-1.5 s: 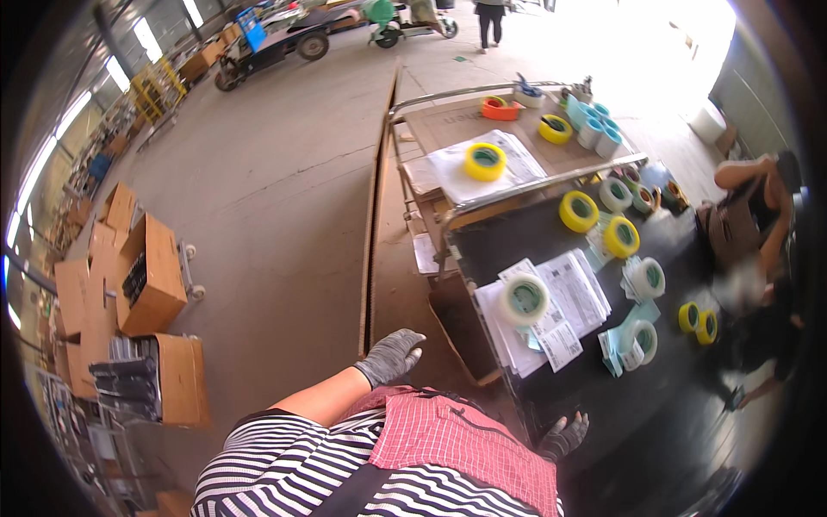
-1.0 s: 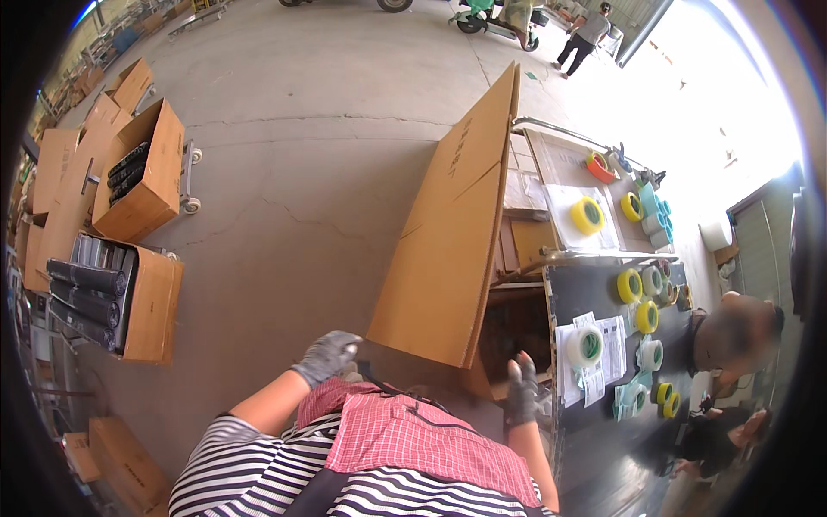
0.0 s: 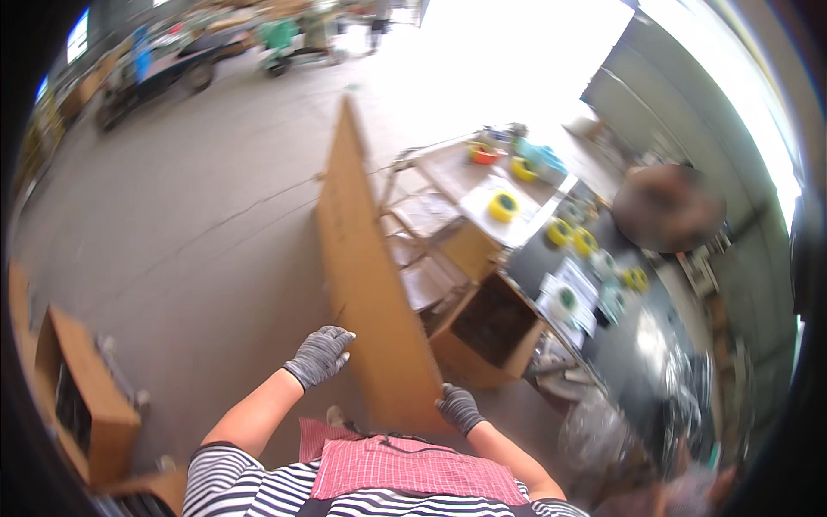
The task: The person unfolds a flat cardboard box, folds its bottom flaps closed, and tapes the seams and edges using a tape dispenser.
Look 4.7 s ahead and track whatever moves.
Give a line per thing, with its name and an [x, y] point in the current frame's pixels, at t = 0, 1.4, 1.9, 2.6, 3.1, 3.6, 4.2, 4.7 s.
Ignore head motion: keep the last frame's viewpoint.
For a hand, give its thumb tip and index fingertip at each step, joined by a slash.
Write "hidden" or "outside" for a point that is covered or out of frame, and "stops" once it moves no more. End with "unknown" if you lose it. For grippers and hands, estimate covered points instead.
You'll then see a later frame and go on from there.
large brown cardboard box: [368, 291] [703, 478] [658, 510] outside outside outside outside outside
right hand: [442, 396]/[448, 389] [640, 483]/[649, 470] outside/[627, 512] outside outside/[442, 515] outside outside outside

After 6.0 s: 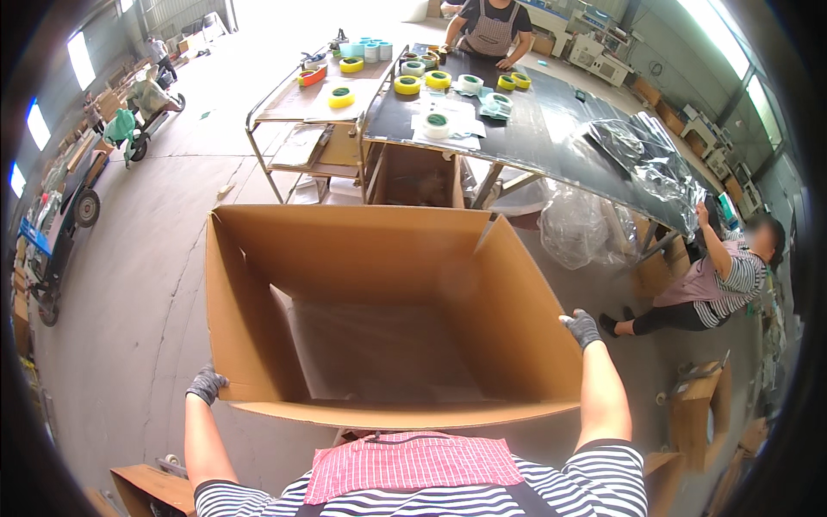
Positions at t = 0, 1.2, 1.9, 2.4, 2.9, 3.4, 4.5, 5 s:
large brown cardboard box: [385, 321] [454, 378] [462, 378] [435, 375] [425, 364] [432, 362] [436, 356] [443, 353]
left hand: [225, 384]/[219, 370] [274, 299]/[287, 290] [367, 232]/[385, 230] [349, 225]/[371, 219] [359, 318]/[382, 306] [361, 307]/[381, 299] stops
right hand: [554, 322]/[571, 310] [591, 493]/[600, 493] outside outside [395, 484]/[405, 486] [389, 471]/[402, 476] [374, 471]/[392, 482] [386, 474]/[399, 477]

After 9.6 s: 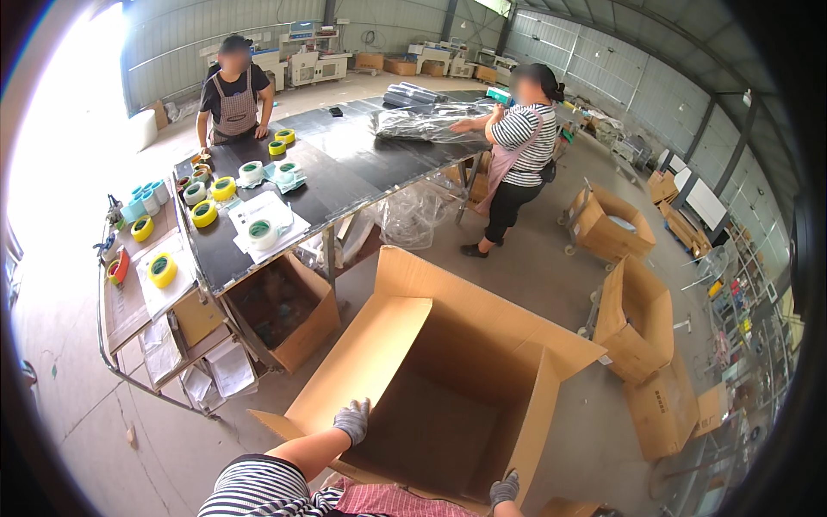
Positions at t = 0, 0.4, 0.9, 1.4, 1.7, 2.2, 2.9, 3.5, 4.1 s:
large brown cardboard box: [433, 386] [434, 387] [433, 389] [451, 416] [433, 414] [430, 400] [408, 396] [412, 402] [413, 403]
left hand: [360, 423]/[363, 399] [360, 424]/[364, 398] [360, 428]/[363, 401] [369, 439]/[369, 418] [345, 452]/[351, 438] [353, 419]/[357, 405] [349, 390]/[320, 367] [342, 359]/[333, 349] [340, 372]/[332, 358]
right hand: [497, 482]/[516, 472] [498, 482]/[516, 471] [493, 483]/[514, 471] [468, 483]/[476, 472] [468, 486]/[474, 481] [486, 459]/[485, 459] [442, 405]/[449, 390] [427, 431]/[440, 412] [433, 418]/[439, 403]

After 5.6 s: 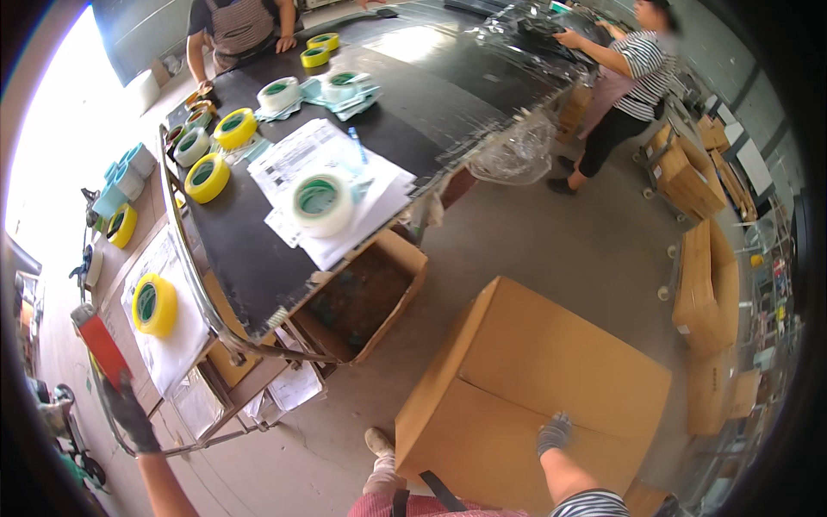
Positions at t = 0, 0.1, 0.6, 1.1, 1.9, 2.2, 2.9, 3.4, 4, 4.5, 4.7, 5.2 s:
orange tape dispenser: [102, 346] [152, 385] [585, 408] [575, 417] [543, 408] [541, 410] [495, 393] [478, 384] [495, 398] [628, 437] [667, 446] [662, 451]
left hand: [120, 374]/[114, 369] [145, 411]/[142, 397] [531, 427]/[528, 420] [455, 379]/[436, 359] [462, 367]/[438, 352] [484, 385]/[472, 379] [444, 369]/[439, 371] [445, 382]/[436, 355] [473, 355]/[448, 334] [450, 351]/[432, 328] [433, 345]/[415, 325] [404, 334]/[387, 317]
right hand: [544, 428]/[558, 413] [538, 425]/[553, 412] [543, 409]/[534, 402] [553, 418]/[554, 400] [542, 413]/[544, 397] [540, 415]/[544, 399] [503, 405]/[506, 376] [491, 398]/[493, 363] [507, 412]/[495, 378] [633, 448]/[634, 424] [669, 459]/[672, 438] [664, 461]/[664, 442]

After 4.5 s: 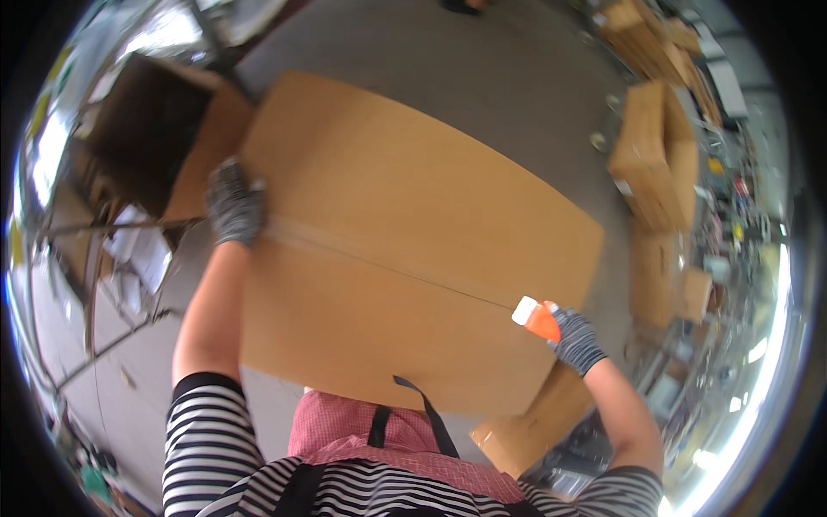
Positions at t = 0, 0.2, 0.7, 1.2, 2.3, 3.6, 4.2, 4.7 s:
orange tape dispenser: [539, 319] [602, 343] [595, 347] [568, 331] [594, 366] [355, 364] [558, 378] [539, 368]
left hand: [256, 184]/[229, 160] [239, 181]/[215, 161] [215, 175]/[195, 161] [436, 279]/[444, 245] [563, 346]/[554, 338] [235, 270]/[227, 266] [360, 305]/[355, 274] [542, 382]/[533, 374]
right hand: [549, 337]/[549, 301] [606, 362]/[610, 333] [599, 360]/[600, 334] [580, 343]/[576, 321] [588, 375]/[604, 358] [374, 381]/[369, 348] [565, 392]/[569, 373] [545, 379]/[545, 359]

